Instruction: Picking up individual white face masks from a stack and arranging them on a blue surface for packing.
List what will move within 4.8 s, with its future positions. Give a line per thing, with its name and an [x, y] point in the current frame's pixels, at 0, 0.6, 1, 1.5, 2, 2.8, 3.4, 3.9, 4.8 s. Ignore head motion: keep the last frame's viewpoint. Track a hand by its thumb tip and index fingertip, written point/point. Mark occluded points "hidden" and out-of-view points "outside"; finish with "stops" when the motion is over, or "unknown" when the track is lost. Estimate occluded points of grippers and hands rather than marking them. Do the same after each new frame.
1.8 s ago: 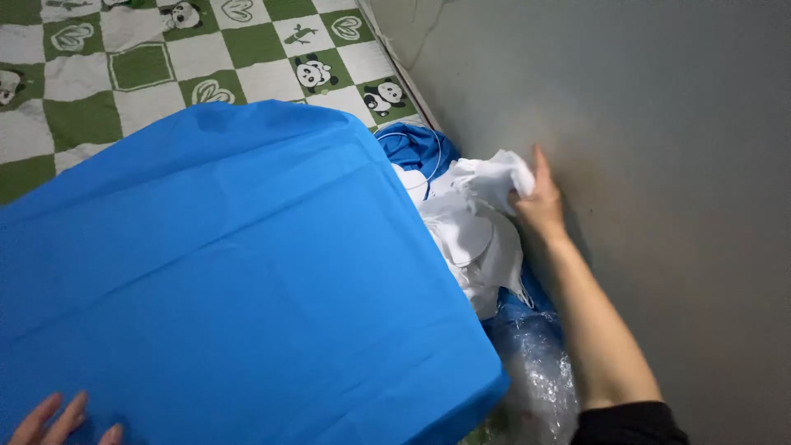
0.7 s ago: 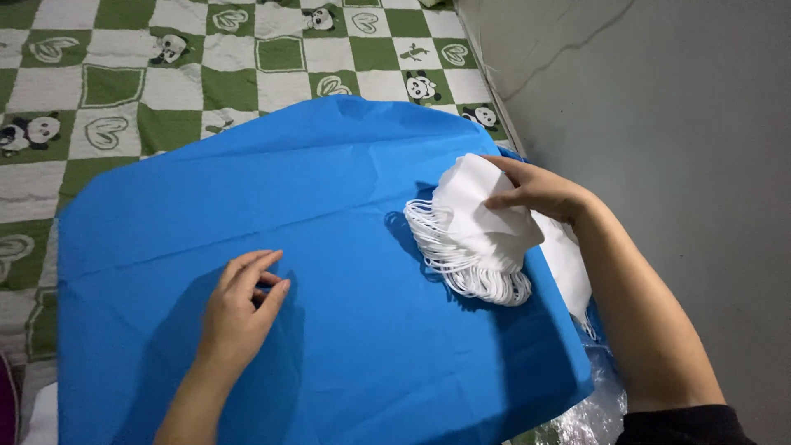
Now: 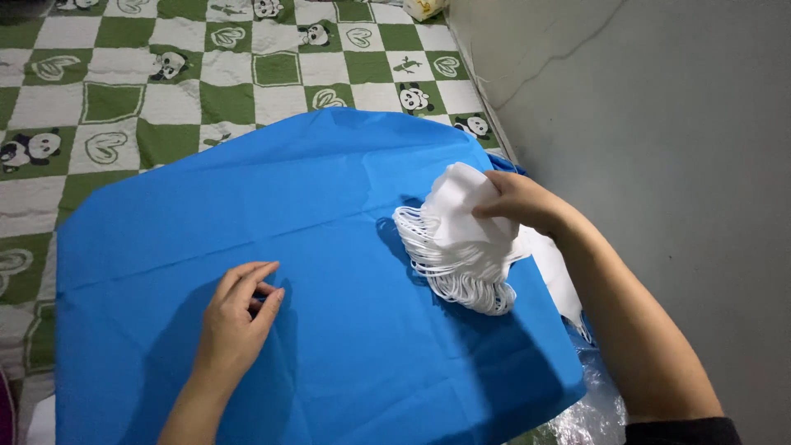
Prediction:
stack of white face masks: [460, 240] [460, 247] [458, 244] [453, 250] [453, 249] [462, 237] [466, 240] [474, 249] [475, 252]
right hand: [477, 215]/[472, 204] [460, 216]/[467, 196] [465, 218]/[466, 199] [446, 207]/[453, 186] [458, 198]/[451, 201] [445, 199]/[448, 187] [488, 238]/[489, 228] [512, 225]/[501, 233] [493, 238]/[507, 228]

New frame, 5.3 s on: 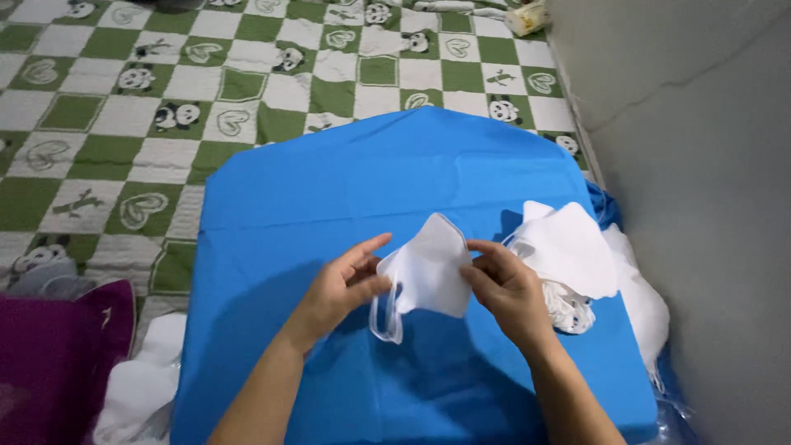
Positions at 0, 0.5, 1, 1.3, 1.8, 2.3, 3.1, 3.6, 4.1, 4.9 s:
white face mask: hidden hidden hidden hidden hidden hidden [561, 241] [556, 241] [426, 260] [422, 266]
left hand: [392, 286]/[389, 235] [369, 265]/[376, 248] [367, 280]/[369, 251] [367, 281]/[370, 255] [369, 274]/[369, 251] [368, 273]/[368, 251] [369, 273]/[368, 250] [379, 266]/[381, 246] [384, 268]/[384, 241] [365, 274]/[370, 264]
right hand: [467, 269]/[465, 246] [454, 267]/[449, 246] [447, 265]/[442, 254] [450, 264]/[448, 248] [571, 264]/[595, 239] [565, 263]/[598, 238] [570, 261]/[580, 246] [578, 253]/[572, 230] [461, 281]/[451, 254] [454, 281]/[444, 262]

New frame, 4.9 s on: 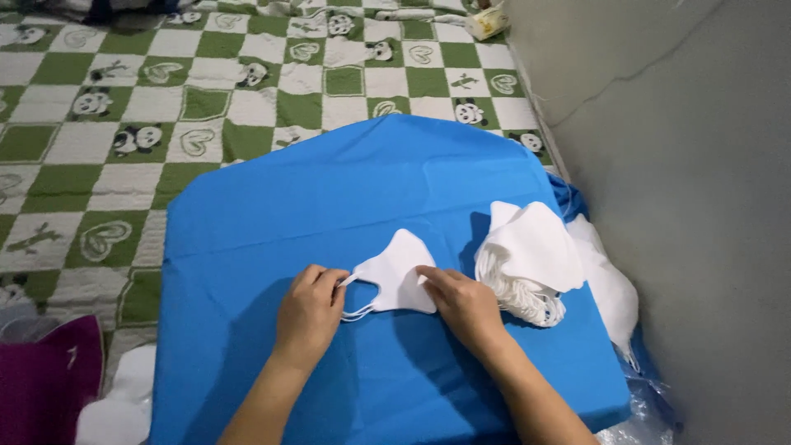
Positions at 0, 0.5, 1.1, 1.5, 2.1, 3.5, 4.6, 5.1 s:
white face mask: hidden hidden [537, 238] [534, 236] [520, 256] [406, 272] [410, 258] [410, 258]
white face mask: hidden hidden hidden hidden hidden hidden [529, 241] [423, 282]
left hand: [340, 286]/[344, 276] [338, 276]/[337, 263] [336, 276]/[336, 263] [339, 275]/[339, 265] [347, 274]/[349, 262] [349, 290]/[349, 269] [344, 282]/[343, 264] [382, 314]/[364, 247]
right hand: [429, 286]/[417, 268] [527, 253]/[549, 225] [530, 256]/[553, 234] [531, 257]/[558, 232] [557, 254]/[557, 255] [436, 273]/[429, 257] [552, 244]/[556, 239] [470, 287]/[463, 272]

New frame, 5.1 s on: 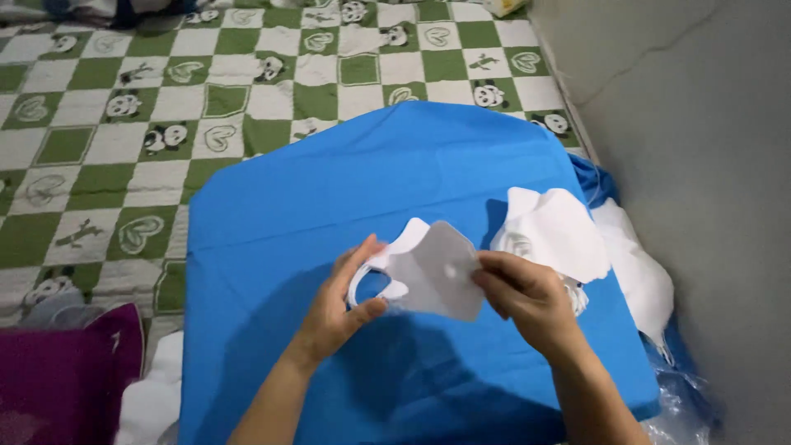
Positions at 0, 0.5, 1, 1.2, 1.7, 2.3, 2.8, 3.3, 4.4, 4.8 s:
white face mask: [434, 272] [411, 263] [409, 264] [412, 262] [412, 262] [412, 262] [412, 262] [412, 262] hidden hidden
white face mask: hidden hidden hidden hidden hidden [549, 226] [551, 225] [550, 229] [408, 264] [409, 265]
left hand: [391, 305]/[374, 237] [363, 278]/[366, 256] [361, 280]/[361, 257] [361, 274]/[358, 253] [358, 271]/[356, 253] [359, 273]/[356, 253] [359, 273]/[356, 254] [360, 274]/[357, 253] [365, 274]/[365, 250] [364, 282]/[365, 260]
right hand: [482, 277]/[475, 261] [444, 260]/[436, 234] [445, 264]/[440, 239] [505, 239]/[518, 206] [553, 243]/[585, 213] [550, 243]/[578, 222] [549, 245]/[579, 218] [557, 245]/[572, 234] [447, 272]/[436, 249] [444, 270]/[435, 253]

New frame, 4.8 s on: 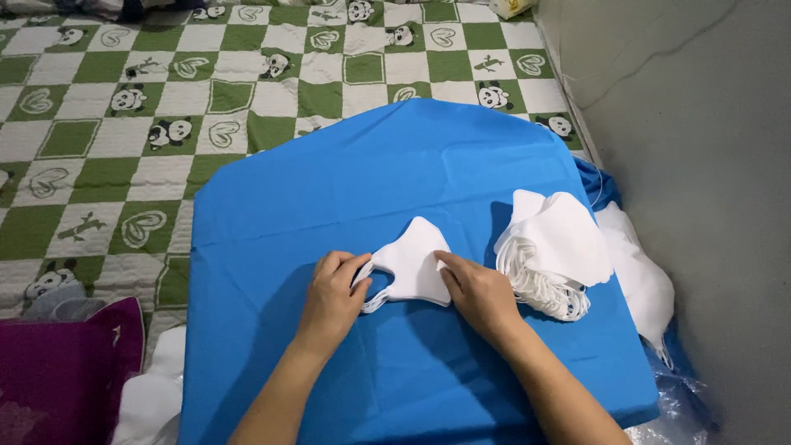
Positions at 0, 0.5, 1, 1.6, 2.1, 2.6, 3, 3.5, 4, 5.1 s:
white face mask: hidden hidden hidden hidden [549, 228] [550, 232] [505, 264] [416, 256] [412, 263] [414, 262]
left hand: [366, 280]/[368, 258] [367, 271]/[362, 251] [362, 267]/[361, 247] [363, 269]/[361, 248] [364, 269]/[362, 248] [364, 268]/[363, 248] [380, 278]/[381, 249] [366, 270]/[362, 239] [377, 287]/[369, 257] [366, 269]/[358, 252]
right hand: [446, 269]/[437, 252] [486, 255]/[485, 231] [568, 248]/[591, 226] [572, 248]/[581, 235] [566, 246]/[578, 234] [580, 235]/[582, 231] [548, 257]/[546, 253] [453, 252]/[450, 226] [445, 258]/[437, 242] [564, 251]/[593, 232]

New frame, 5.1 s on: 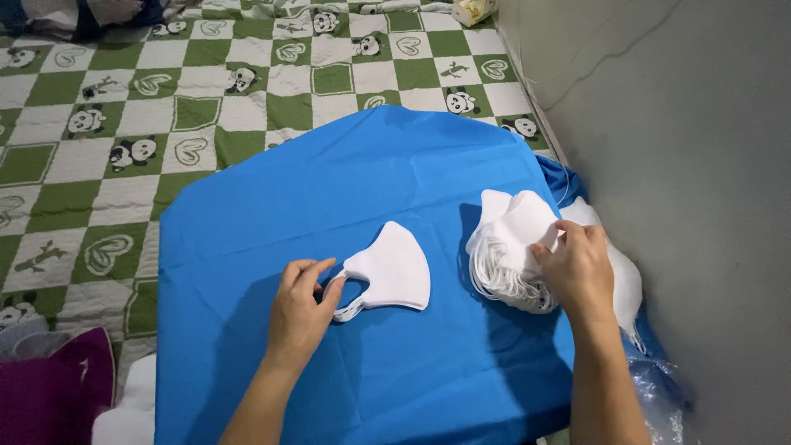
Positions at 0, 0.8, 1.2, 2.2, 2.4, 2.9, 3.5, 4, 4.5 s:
white face mask: hidden [522, 235] [403, 270] [392, 267] stops
left hand: [341, 279]/[332, 263] [339, 280]/[333, 257] [368, 314]/[355, 253] [337, 284]/[339, 263] [335, 283]/[337, 262] [343, 290]/[339, 268] [336, 278]/[331, 256] stops
right hand: [534, 248]/[559, 228] [549, 238]/[540, 221] [445, 280]/[427, 264] [427, 263]/[418, 239] [427, 266]/[416, 241] [425, 267]/[415, 245] [535, 247]/[557, 225] [536, 248]/[554, 227] [558, 238]/[554, 231]

